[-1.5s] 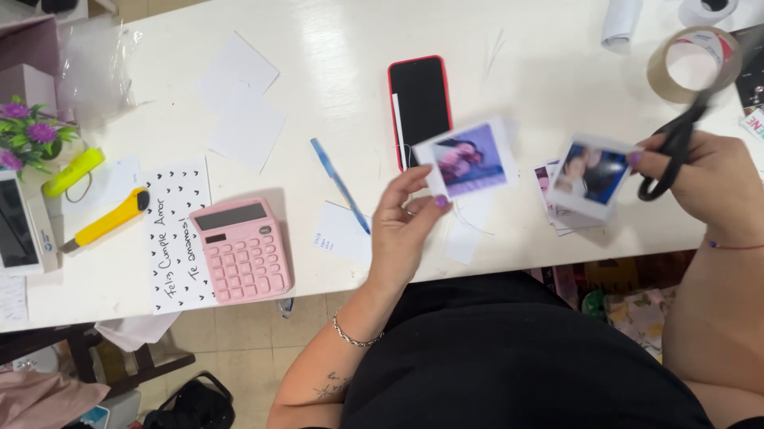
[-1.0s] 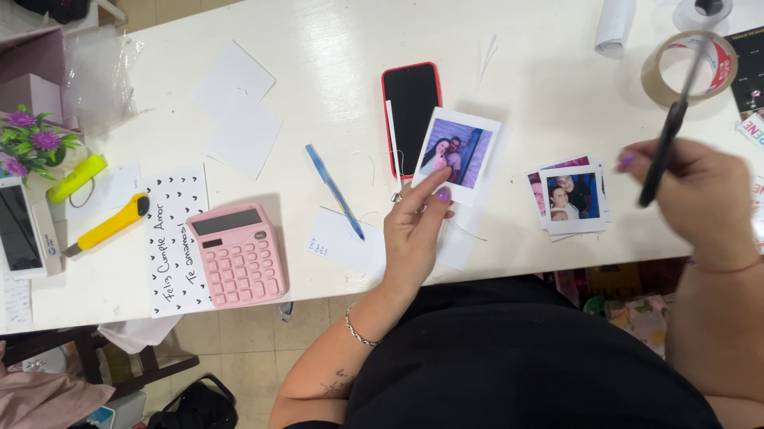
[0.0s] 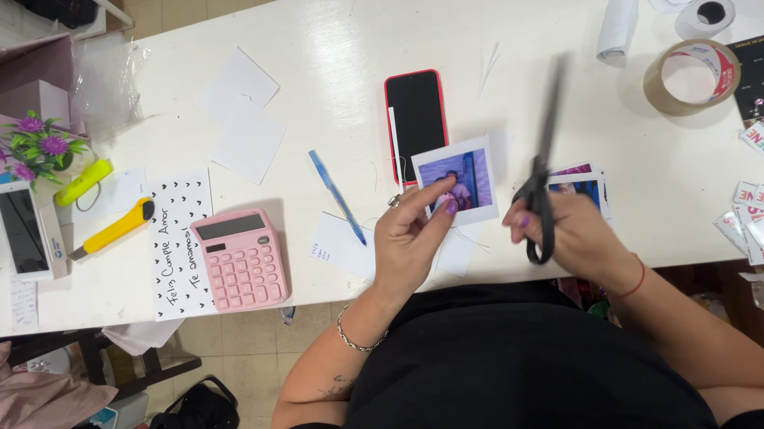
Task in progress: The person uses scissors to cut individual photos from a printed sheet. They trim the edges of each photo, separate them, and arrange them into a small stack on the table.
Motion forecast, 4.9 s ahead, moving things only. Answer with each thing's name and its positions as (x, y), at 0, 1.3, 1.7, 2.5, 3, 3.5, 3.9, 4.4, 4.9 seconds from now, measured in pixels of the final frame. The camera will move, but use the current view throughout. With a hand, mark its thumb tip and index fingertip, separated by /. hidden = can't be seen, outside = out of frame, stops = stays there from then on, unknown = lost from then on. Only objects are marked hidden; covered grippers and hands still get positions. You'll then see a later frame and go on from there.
black-handled scissors: (540, 173) (506, 210) (504, 210) (641, 137) (658, 138) stops
photo of couple by purple wall: (456, 185) (465, 203) (464, 205) (501, 203) (576, 208) (570, 209) (585, 201) (588, 191) (592, 187)
left hand: (450, 209)/(447, 184) (464, 228)/(453, 192) (460, 231)/(449, 196) (479, 214)/(497, 182) (547, 229)/(531, 187) (553, 203)/(560, 178) (567, 203)/(575, 166) (589, 200)/(580, 151) (581, 195)/(570, 145)
right hand: (509, 206)/(508, 227) (491, 240)/(503, 266) (486, 240)/(502, 270) (659, 176)/(679, 171) (608, 207)/(624, 180) (577, 229)/(596, 182) (590, 218)/(628, 172) (594, 204)/(632, 169) (596, 201)/(661, 160)

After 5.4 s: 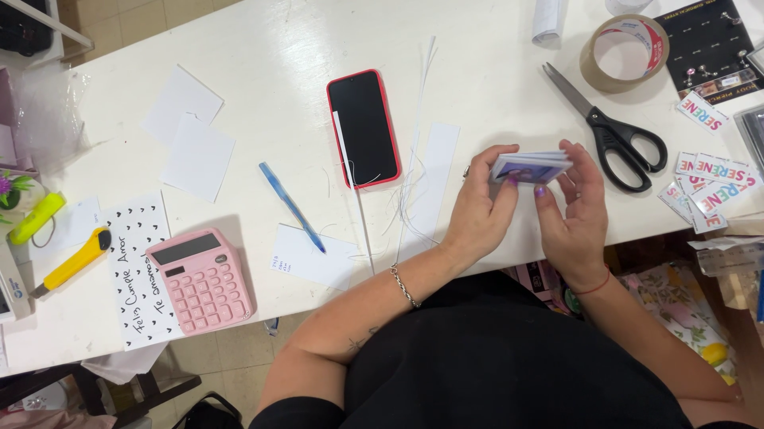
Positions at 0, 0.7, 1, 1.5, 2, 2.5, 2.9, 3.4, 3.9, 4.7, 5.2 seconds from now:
photo of couple by purple wall: (529, 170) (510, 176) (515, 181) (515, 189) (553, 178) (530, 181) (542, 173) (548, 169) (544, 170) (568, 156) (524, 179)
dark blue family photo: hidden hidden (482, 175) (478, 176) (519, 178) (498, 179) (516, 170) (527, 157) (522, 157) hidden hidden
photo with pink balloons: hidden hidden hidden (457, 174) (471, 168) (472, 176) (495, 171) (507, 165) (502, 167) (540, 144) hidden
purple-lit couple selfie photo: hidden hidden hidden hidden hidden (449, 172) (460, 172) (454, 163) (457, 168) (519, 144) hidden
reddish couple selfie photo: hidden hidden hidden hidden (430, 162) (437, 158) (435, 160) (420, 149) (427, 146) (456, 166) (463, 173)
left hand: (509, 182)/(511, 147) (486, 185)/(515, 175) (491, 204)/(504, 179) (476, 194)/(479, 173) (457, 183)/(465, 160) (464, 188)/(473, 168) (459, 181)/(469, 166) (443, 172)/(453, 160) (447, 178)/(454, 153) (441, 174)/(461, 165) (463, 190)/(473, 168)
right hand: (539, 188)/(578, 148) (537, 182)/(538, 159) (523, 189)/(537, 174) (521, 194)/(533, 173) (565, 179)/(566, 158) (537, 183)/(550, 161) (543, 178)/(561, 159) (554, 176)/(557, 145) (550, 175)/(557, 151) (571, 162)/(583, 140) (532, 182)/(543, 161)

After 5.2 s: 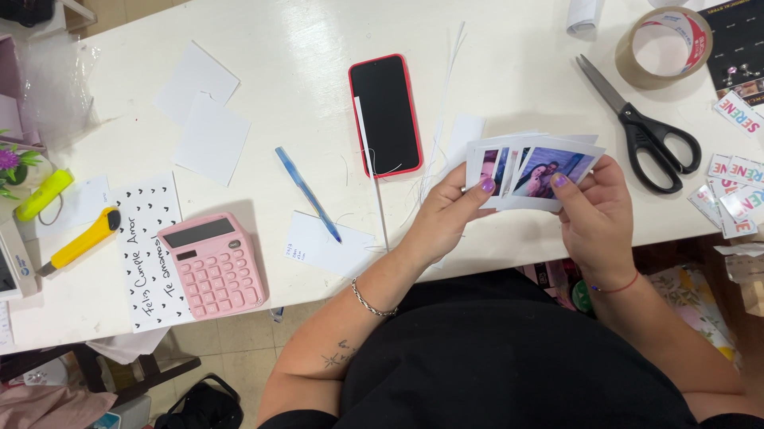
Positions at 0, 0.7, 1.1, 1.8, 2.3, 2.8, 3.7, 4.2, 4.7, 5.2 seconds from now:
photo of couple by purple wall: (553, 175) (524, 181) (521, 173) (531, 175) (517, 182) (501, 202) (538, 190) stops
dark blue family photo: hidden hidden hidden hidden hidden hidden (476, 191) (533, 176) (515, 189) (565, 160)
purple-lit couple selfie photo: hidden hidden hidden hidden hidden hidden hidden (479, 191) (467, 185) (438, 168)
left hand: (490, 184)/(500, 162) (507, 198)/(518, 162) (490, 181)/(504, 140) (497, 182)/(512, 142) (492, 158)/(526, 168) (479, 161)/(540, 196) (444, 156)/(505, 166) (457, 161)/(506, 159) (500, 198)/(512, 177) (469, 178)/(480, 163)
right hand: (560, 178)/(572, 157) (519, 198)/(539, 155) (524, 188)/(549, 143) (539, 182)/(539, 151) (534, 201)/(544, 146) (496, 247)/(513, 160) (523, 228)/(525, 154) (539, 234)/(562, 128) (521, 220)/(544, 140) (588, 150)/(597, 119)

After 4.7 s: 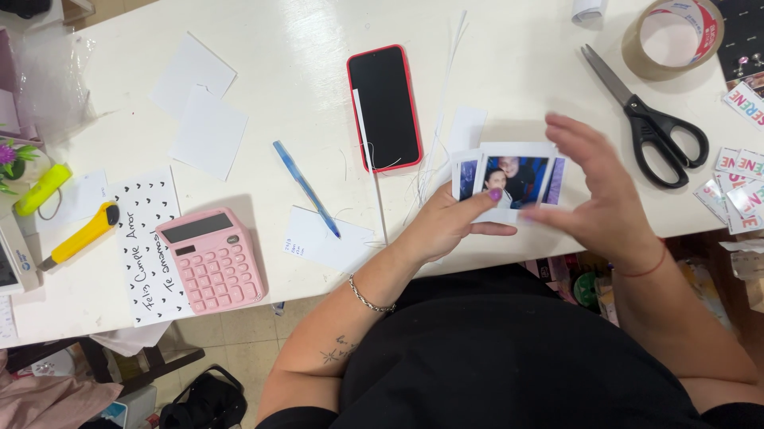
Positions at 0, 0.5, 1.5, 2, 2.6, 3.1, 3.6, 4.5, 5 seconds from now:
dark blue family photo: (516, 182) (568, 152) hidden hidden hidden hidden hidden hidden hidden
photo with pink balloons: hidden (482, 159) (532, 172) stops
purple-lit couple selfie photo: (467, 178) (438, 161) (441, 165) (502, 187) (512, 184) (589, 140) (531, 174) (529, 191) (485, 235)
reddish couple selfie photo: hidden hidden hidden hidden (470, 182) (440, 150) (436, 158) (435, 173) (446, 231)
left hand: (500, 191)/(513, 170) (469, 171)/(481, 155) (421, 152)/(465, 143) (488, 187)/(499, 167) (473, 187)/(484, 171) (430, 158)/(438, 140) (405, 146)/(455, 132) (425, 162)/(455, 154) (476, 248)/(480, 228)
right hand: (522, 213)/(546, 132) (592, 141)/(602, 109) (563, 170)/(569, 137) (524, 182)/(547, 147) (531, 177)/(544, 153) (614, 129)/(638, 109) (540, 165)/(558, 139) (537, 192)/(560, 163) (508, 228)/(513, 210)

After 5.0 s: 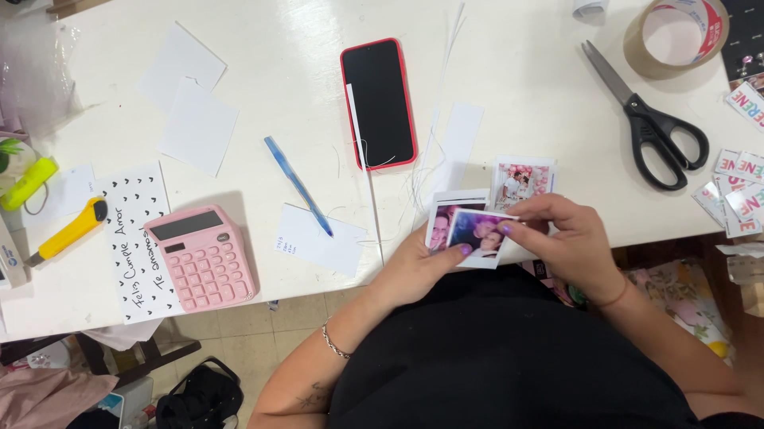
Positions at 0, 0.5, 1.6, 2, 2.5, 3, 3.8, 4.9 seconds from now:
photo of couple by purple wall: hidden hidden hidden hidden (565, 143) (573, 154) (566, 188) hidden
dark blue family photo: hidden (504, 184) (538, 181) (545, 172) (514, 202) (489, 212) (489, 212) hidden
photo with pink balloons: (523, 186) (532, 179) (485, 212) (485, 212) (485, 212) hidden hidden hidden
purple-lit couple selfie photo: (480, 236) (434, 210) (409, 199) (408, 202) (405, 196) (433, 201) (425, 201) (468, 225)
reddish couple selfie photo: (441, 231) (393, 210) (371, 211) (370, 211) (366, 206) (393, 206) (384, 208) (441, 214)
left hand: (471, 249)/(475, 228) (428, 227)/(434, 206) (402, 215)/(409, 191) (401, 217)/(408, 193) (399, 211)/(403, 186) (427, 214)/(433, 191) (418, 214)/(426, 191) (438, 231)/(457, 209)
right hand: (503, 229)/(509, 211) (546, 181)/(569, 159) (546, 180)/(566, 161) (565, 155)/(587, 151) (545, 186)/(558, 169) (552, 191)/(556, 163) (566, 192)/(609, 162) (479, 223)/(486, 192)

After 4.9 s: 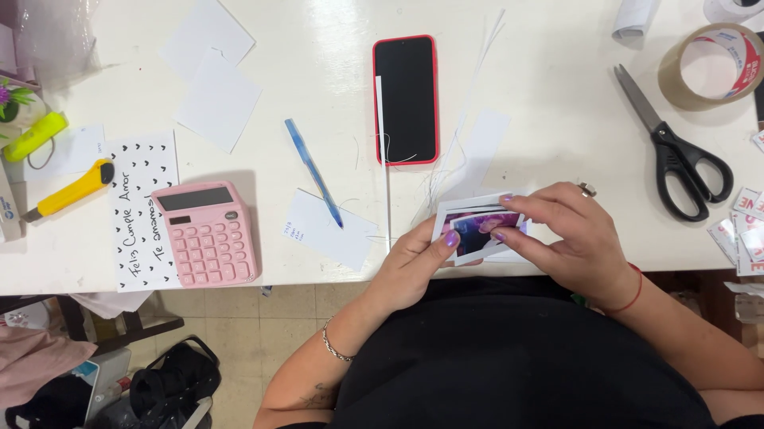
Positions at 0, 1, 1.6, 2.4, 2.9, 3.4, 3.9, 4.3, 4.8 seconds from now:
black-handled scissors: (663, 133) (663, 133) (663, 133) (663, 133) (663, 133) (663, 133) (663, 133) (662, 135) (641, 193)
purple-lit couple selfie photo: (486, 232) (601, 152) (581, 149) stops
reddish couple selfie photo: (460, 218) (566, 142) (545, 146) stops
photo of family in car: hidden (457, 208) (471, 214) (498, 206) (493, 209) (490, 208) (516, 195) (472, 206) (421, 214)
white-bordered photo in gray tones: hidden hidden hidden (461, 206) (467, 216) (473, 227) (479, 238) stops
left hand: (454, 234)/(474, 215) (440, 218)/(456, 193) (454, 225)/(469, 199) (450, 218)/(463, 194) (453, 219)/(467, 194) (449, 216)/(462, 191) (462, 228)/(454, 177) (457, 223)/(431, 165) (412, 232)/(413, 215)
right hand: (495, 232)/(507, 202) (613, 160)/(614, 143) (569, 148)/(577, 130) (526, 192)/(526, 158) (515, 200)/(527, 158) (518, 193)/(524, 168) (545, 205)/(560, 186) (700, 165)/(704, 155) (640, 232)/(651, 227)

